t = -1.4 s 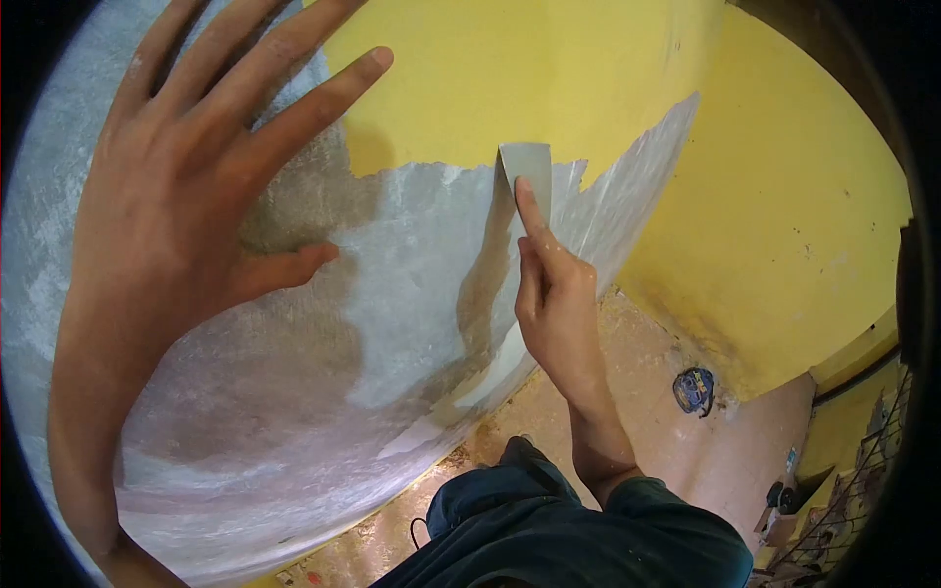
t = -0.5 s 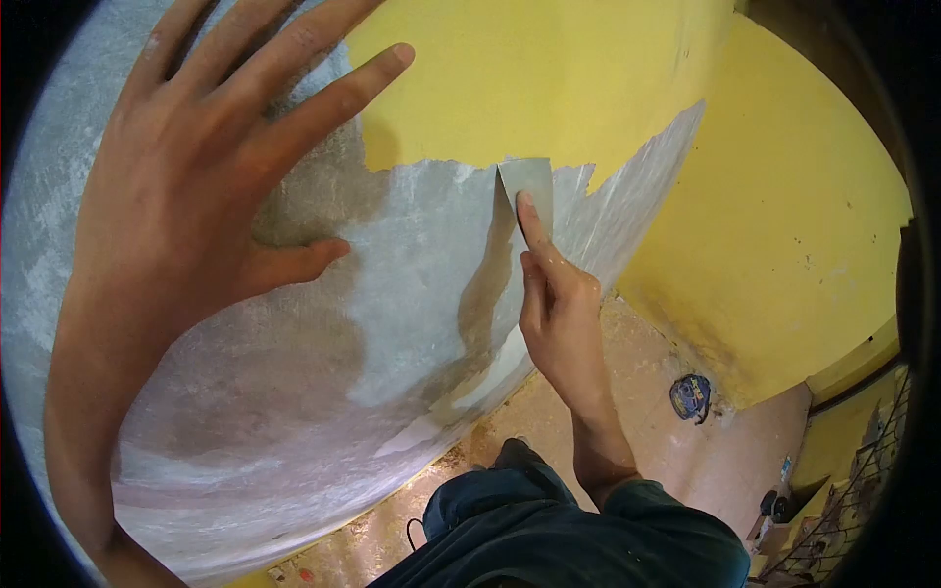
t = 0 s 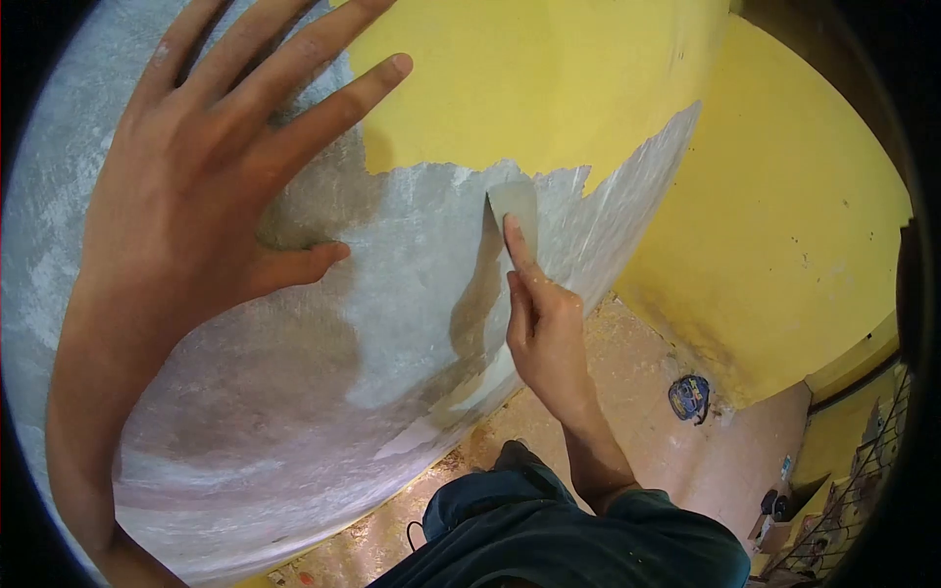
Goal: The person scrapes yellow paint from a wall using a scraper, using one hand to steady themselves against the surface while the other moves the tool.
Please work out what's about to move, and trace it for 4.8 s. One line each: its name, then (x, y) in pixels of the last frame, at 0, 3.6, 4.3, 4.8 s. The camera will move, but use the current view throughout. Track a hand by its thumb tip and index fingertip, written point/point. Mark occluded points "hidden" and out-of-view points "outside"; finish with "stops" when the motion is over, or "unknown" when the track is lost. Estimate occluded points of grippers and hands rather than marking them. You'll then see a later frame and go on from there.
metal paint scraper: (519, 226) (506, 233) (512, 198) (499, 227)
right hand: (518, 276)/(512, 210) (506, 277)/(498, 213) (510, 265)/(501, 196) (500, 275)/(488, 208)

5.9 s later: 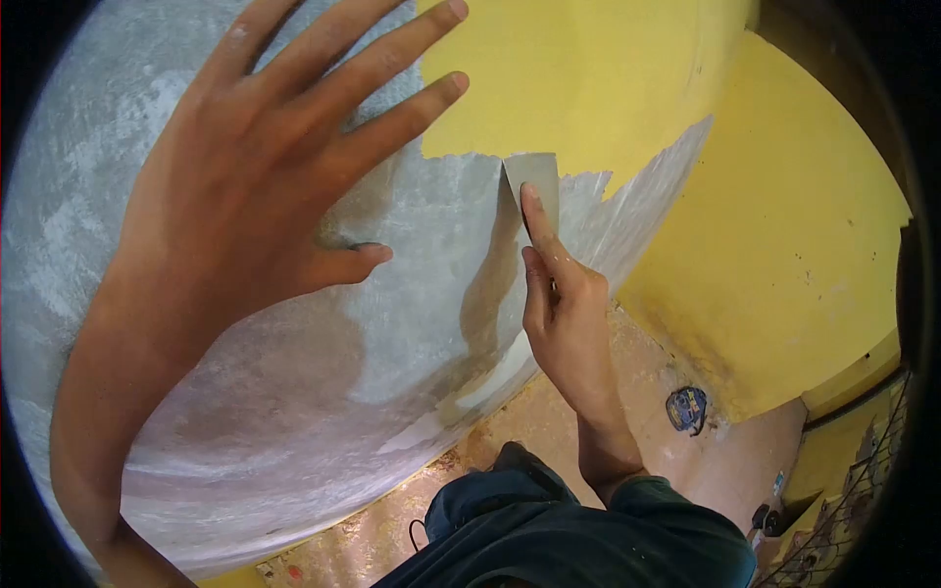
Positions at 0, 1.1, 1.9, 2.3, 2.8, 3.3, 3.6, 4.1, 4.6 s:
metal paint scraper: (537, 200) (531, 217) (528, 223) (538, 187) (534, 202) (527, 217) (527, 213) (523, 206) (521, 196)
left hand: (390, 226)/(441, 93) (382, 235)/(432, 99) (348, 258)/(443, 102) (388, 253)/(434, 108) (372, 267)/(446, 112) (376, 268)/(446, 116) (339, 274)/(454, 113) (387, 252)/(429, 108) (395, 248)/(435, 108)
right hand: (533, 264)/(530, 194) (525, 270)/(520, 203) (521, 270)/(519, 204) (525, 254)/(525, 181) (529, 256)/(522, 185) (526, 264)/(521, 194) (523, 266)/(517, 195) (520, 261)/(512, 188) (515, 264)/(505, 190)

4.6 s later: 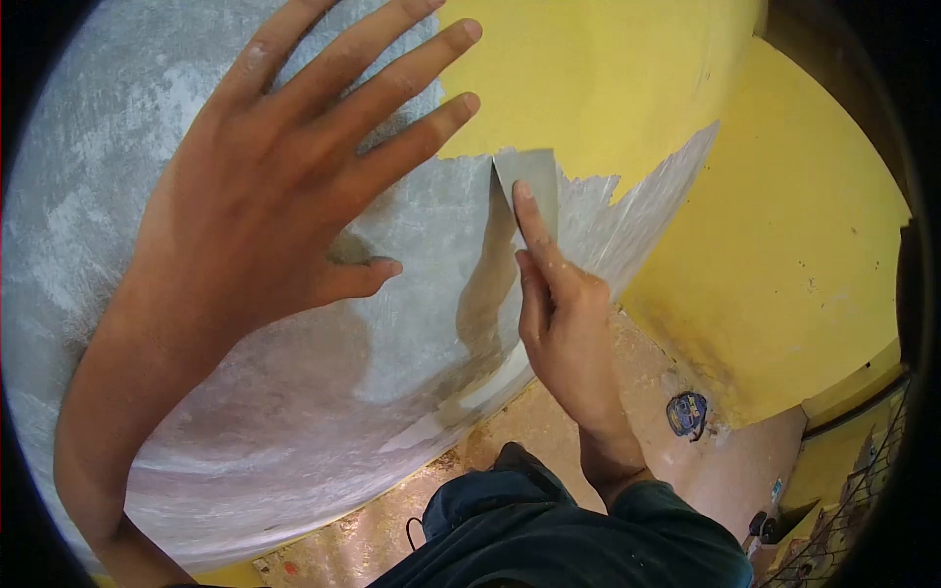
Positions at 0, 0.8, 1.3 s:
left hand: (407, 247)/(451, 108) (403, 274)/(467, 131) (368, 286)/(470, 126)

